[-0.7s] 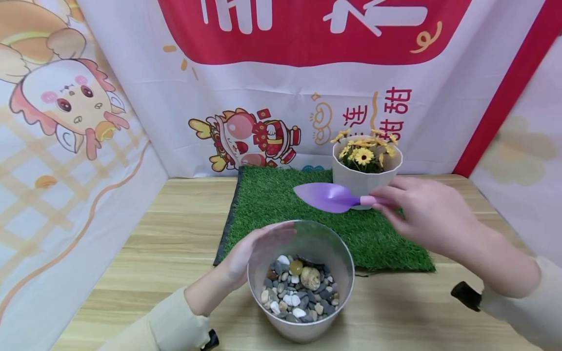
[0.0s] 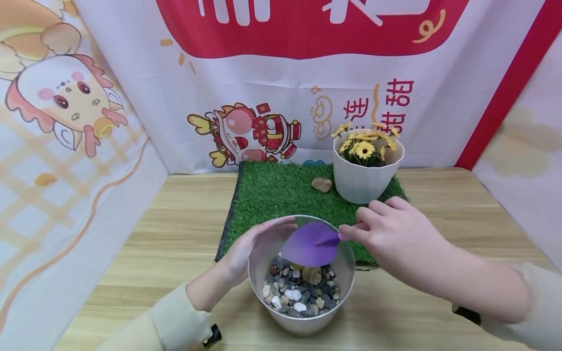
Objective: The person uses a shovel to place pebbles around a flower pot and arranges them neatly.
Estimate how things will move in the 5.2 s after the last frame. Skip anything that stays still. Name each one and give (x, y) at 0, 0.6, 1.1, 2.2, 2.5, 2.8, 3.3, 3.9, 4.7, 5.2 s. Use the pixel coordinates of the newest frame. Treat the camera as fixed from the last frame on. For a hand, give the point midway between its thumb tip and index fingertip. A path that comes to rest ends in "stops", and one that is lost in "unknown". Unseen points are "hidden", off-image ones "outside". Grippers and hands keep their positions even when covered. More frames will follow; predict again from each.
purple garden shovel: (314, 244) (319, 243) (319, 256) (307, 273) (305, 272) (302, 273) (300, 272) (300, 277) (306, 258) (323, 235)
large tan pebble: (312, 274) (312, 274) (310, 276) (286, 284) (284, 282) (278, 284) (272, 286) (270, 287) (276, 260) (294, 235)
right hand: (341, 233) (339, 228) (339, 250) (321, 261) (317, 261) (315, 261) (316, 260) (318, 265) (336, 250) (355, 231)

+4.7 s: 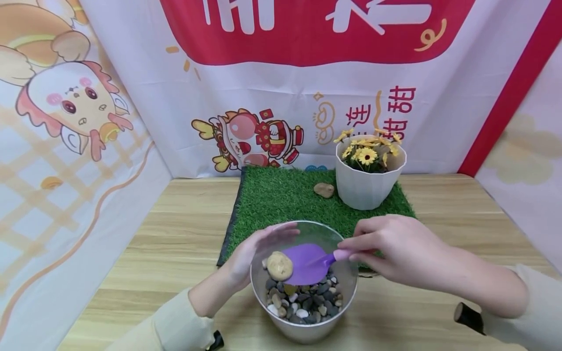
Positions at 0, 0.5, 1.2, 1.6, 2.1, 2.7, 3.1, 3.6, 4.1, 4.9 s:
purple garden shovel: (309, 263) (326, 241) (346, 209) (348, 212) (350, 210) (349, 211) (356, 214) (364, 217) (364, 210) (325, 217)
large tan pebble: (279, 265) (297, 239) (320, 204) (325, 206) (331, 204) stops
right hand: (339, 255) (358, 237) (368, 209) (365, 214) (360, 213) (364, 218) (372, 221) (379, 220) (382, 214) (364, 220)

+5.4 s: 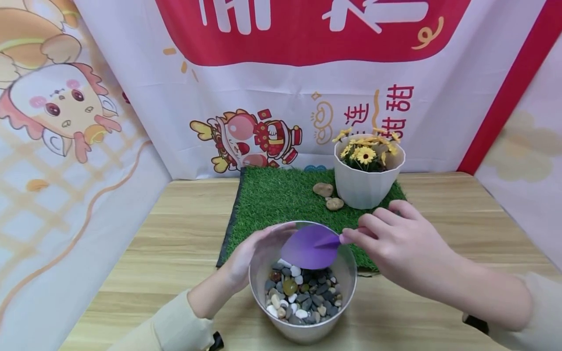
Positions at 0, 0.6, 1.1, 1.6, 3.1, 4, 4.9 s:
purple garden shovel: (314, 246) (311, 256) (307, 265) (305, 280) (299, 272) (326, 243) (361, 218)
yellow pebble: (290, 287) (290, 287) (290, 287) (286, 293) (263, 271) (290, 236) (330, 208)
right hand: (343, 235) (331, 243) (326, 252) (327, 271) (327, 266) (360, 243) (392, 224)

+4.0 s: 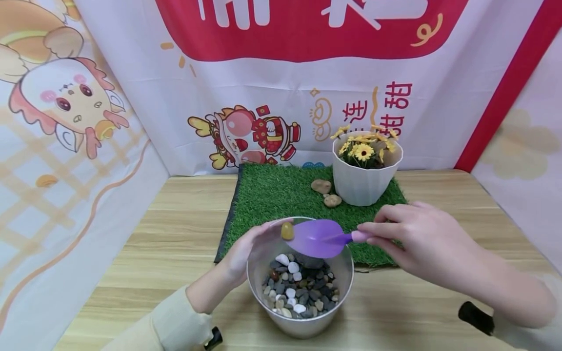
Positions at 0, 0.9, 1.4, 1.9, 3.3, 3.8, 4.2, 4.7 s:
purple garden shovel: (322, 239) (357, 215) (367, 216) (370, 218) (375, 207) (352, 200) (324, 225) (314, 243)
yellow pebble: (287, 231) (327, 204) (342, 205) (348, 208) stops
right hand: (356, 239) (389, 220) (388, 220) (386, 219) (395, 207) (391, 205) (359, 217) (332, 230)

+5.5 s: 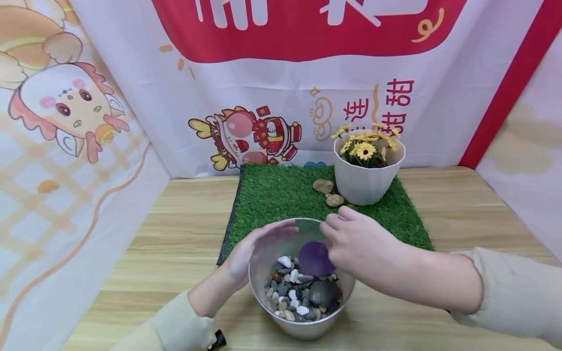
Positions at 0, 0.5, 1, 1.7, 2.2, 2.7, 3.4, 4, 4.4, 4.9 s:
purple garden shovel: (317, 258) (320, 252) (322, 264) (322, 267) (326, 269) (328, 279) (307, 291) (301, 277) (301, 269) (311, 253)
large dark gray stone: (323, 292) (325, 296) (325, 296) (323, 302) (324, 305) hidden hidden hidden hidden hidden
bunch of small gray and beige pebbles: hidden hidden hidden hidden hidden (312, 308) (285, 306) (273, 290) (272, 280) (280, 262)
right hand: (334, 246) (338, 238) (336, 250) (326, 234) (332, 235) (334, 249) (317, 265) (318, 257) (319, 249) (333, 239)

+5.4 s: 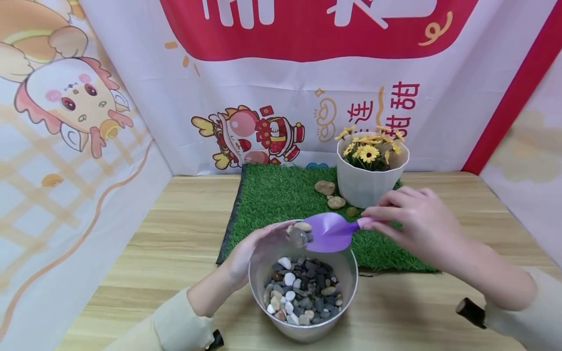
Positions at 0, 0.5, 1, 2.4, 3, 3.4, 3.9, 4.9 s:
purple garden shovel: (331, 233) (356, 215) (377, 212) (397, 214) (404, 211) (412, 209) (395, 209) (321, 238)
bunch of small gray and beige pebbles: (299, 234) (326, 213) (351, 207) (370, 213) (366, 214) (366, 214) (366, 214) hidden
right hand: (358, 223) (380, 210) (402, 210) (411, 209) (424, 207) (437, 207) (426, 211) (351, 225)

